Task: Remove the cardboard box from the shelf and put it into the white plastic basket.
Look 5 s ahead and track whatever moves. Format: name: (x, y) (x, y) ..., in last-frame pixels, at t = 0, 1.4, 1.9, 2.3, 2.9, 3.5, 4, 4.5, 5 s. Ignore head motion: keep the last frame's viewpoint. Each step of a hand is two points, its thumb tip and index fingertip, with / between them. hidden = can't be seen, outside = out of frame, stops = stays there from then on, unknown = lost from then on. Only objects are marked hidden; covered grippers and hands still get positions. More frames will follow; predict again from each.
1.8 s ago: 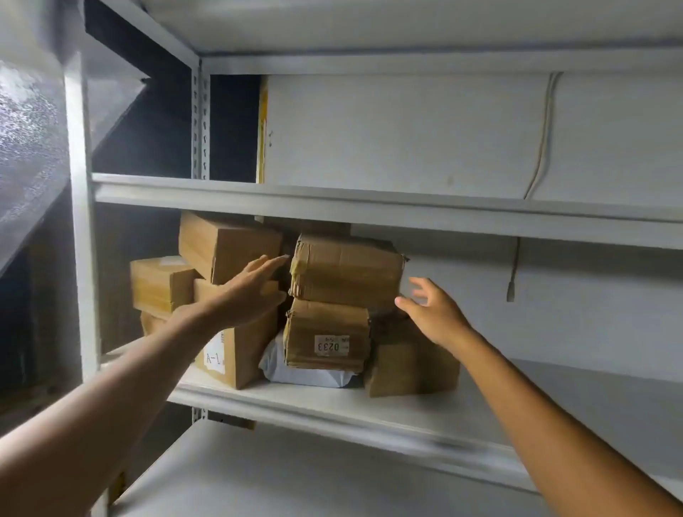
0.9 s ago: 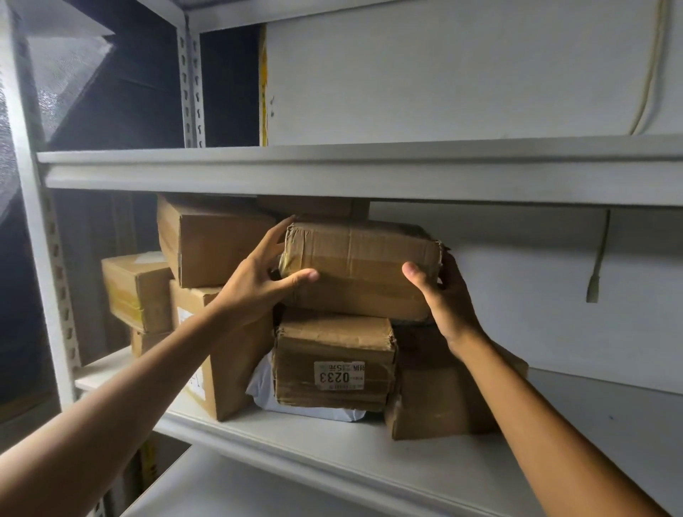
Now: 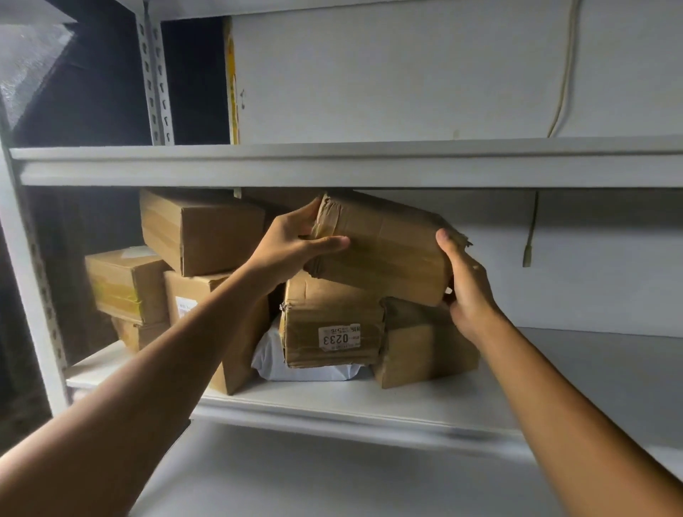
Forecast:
brown cardboard box with torn corrugated patch: (384, 247) outside hidden hidden hidden hidden hidden hidden hidden
left hand: (346, 245)/(329, 201) outside unknown

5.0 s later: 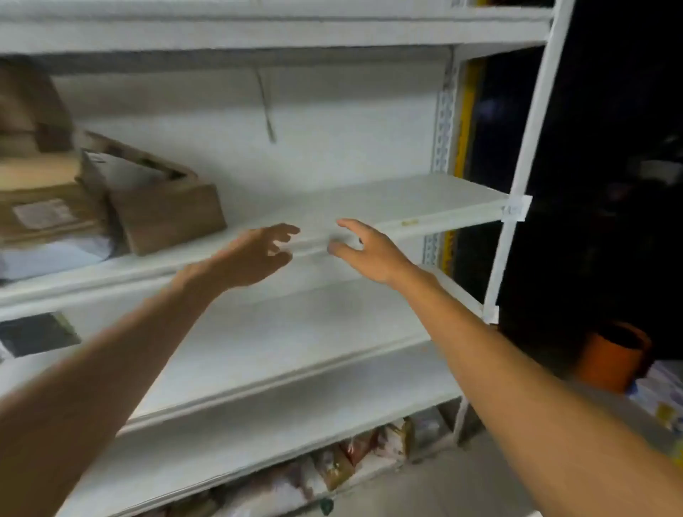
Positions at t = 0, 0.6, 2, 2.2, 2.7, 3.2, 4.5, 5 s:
worn cardboard box with 0233 label: (48, 203) (48, 203) (14, 198) (36, 218) (197, 199) (546, 373) outside outside
left hand: (287, 256)/(296, 233) (2, 254)/(9, 214) outside (0, 246)/outside (171, 239)/(155, 171) (508, 400)/(491, 314) outside outside
right hand: (328, 245)/(337, 222) (121, 224)/(132, 196) (32, 206)/(61, 165) (55, 236)/(93, 189) (212, 224)/(249, 186) (559, 411)/(607, 378) outside outside

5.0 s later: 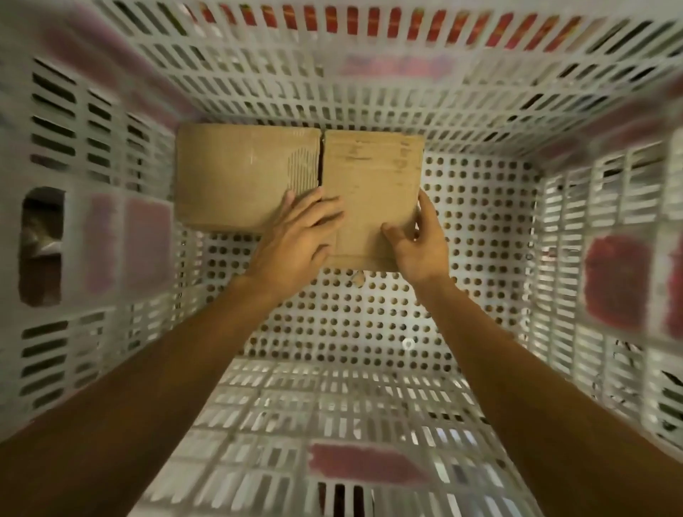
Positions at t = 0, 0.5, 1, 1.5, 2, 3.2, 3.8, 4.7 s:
worn cardboard box with 0233 label: (369, 199) (362, 212) stops
right hand: (388, 225)/(416, 189) (386, 234)/(396, 213) unknown

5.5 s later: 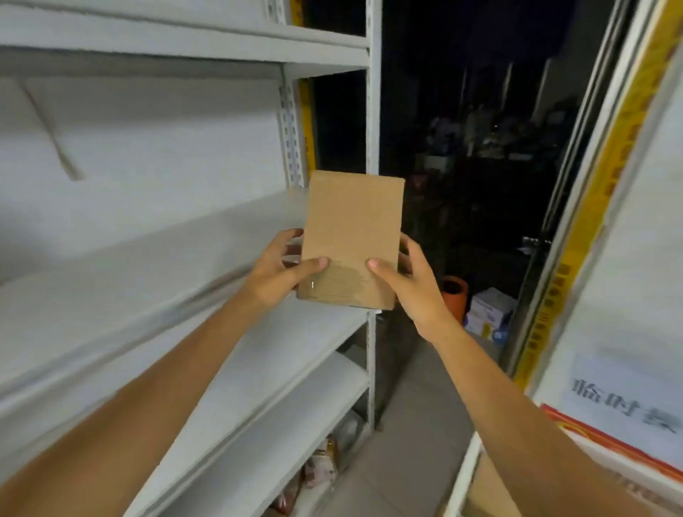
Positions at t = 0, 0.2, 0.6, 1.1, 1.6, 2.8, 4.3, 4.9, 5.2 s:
plain cardboard box with clear tape: (351, 240) (456, 285) (595, 414) outside outside outside hidden hidden hidden
left hand: (327, 259)/(310, 232) (433, 301)/(417, 273) (562, 415)/(541, 387) outside/(643, 493) outside outside (441, 292)/(433, 272) (146, 347)/(123, 307) outside
right hand: (370, 262)/(388, 233) (477, 312)/(499, 287) (614, 441)/(642, 433) outside outside outside (468, 278)/(463, 262) (233, 305)/(229, 266) (29, 360)/(33, 317)

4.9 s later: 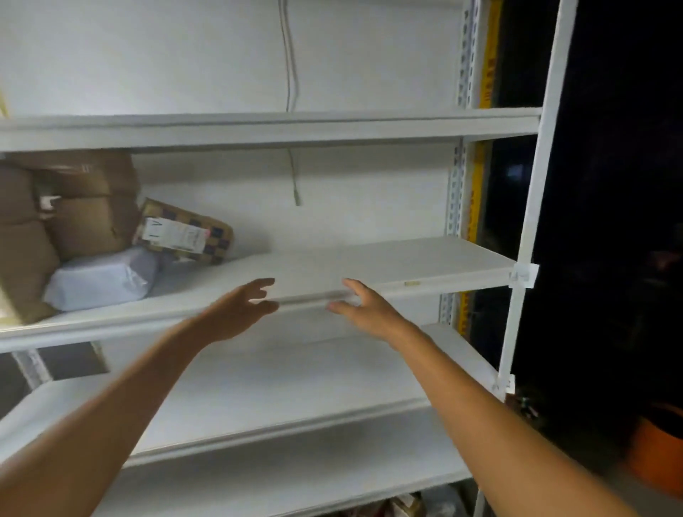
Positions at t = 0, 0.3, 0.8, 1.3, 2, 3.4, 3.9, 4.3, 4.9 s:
blue checkered cardboard box with A-1 label: (184, 232) (184, 232) (184, 232) (181, 231) (197, 236) (617, 425) outside outside outside
left hand: (276, 305)/(277, 281) (193, 297)/(190, 272) (117, 279)/(119, 259) (138, 239)/(131, 213) (161, 239)/(155, 210) (542, 401)/(536, 346) outside outside outside
right hand: (327, 301)/(340, 278) (233, 289)/(244, 272) (166, 273)/(179, 257) (204, 242)/(211, 233) (221, 239)/(228, 237) outside outside outside outside

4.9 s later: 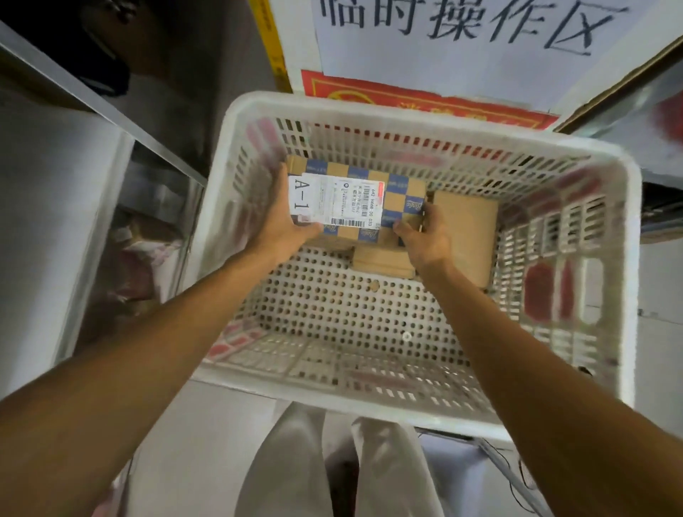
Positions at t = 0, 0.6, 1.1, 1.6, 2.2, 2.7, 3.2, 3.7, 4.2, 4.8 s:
blue checkered cardboard box with A-1 label: (355, 203) (317, 185) (314, 190) (314, 190) hidden hidden hidden hidden hidden hidden
left hand: (318, 228)/(294, 167) (292, 214)/(286, 177) (285, 196)/(284, 157) unknown
right hand: (395, 225)/(412, 208) (359, 202)/(365, 197) (331, 177)/(343, 172) unknown

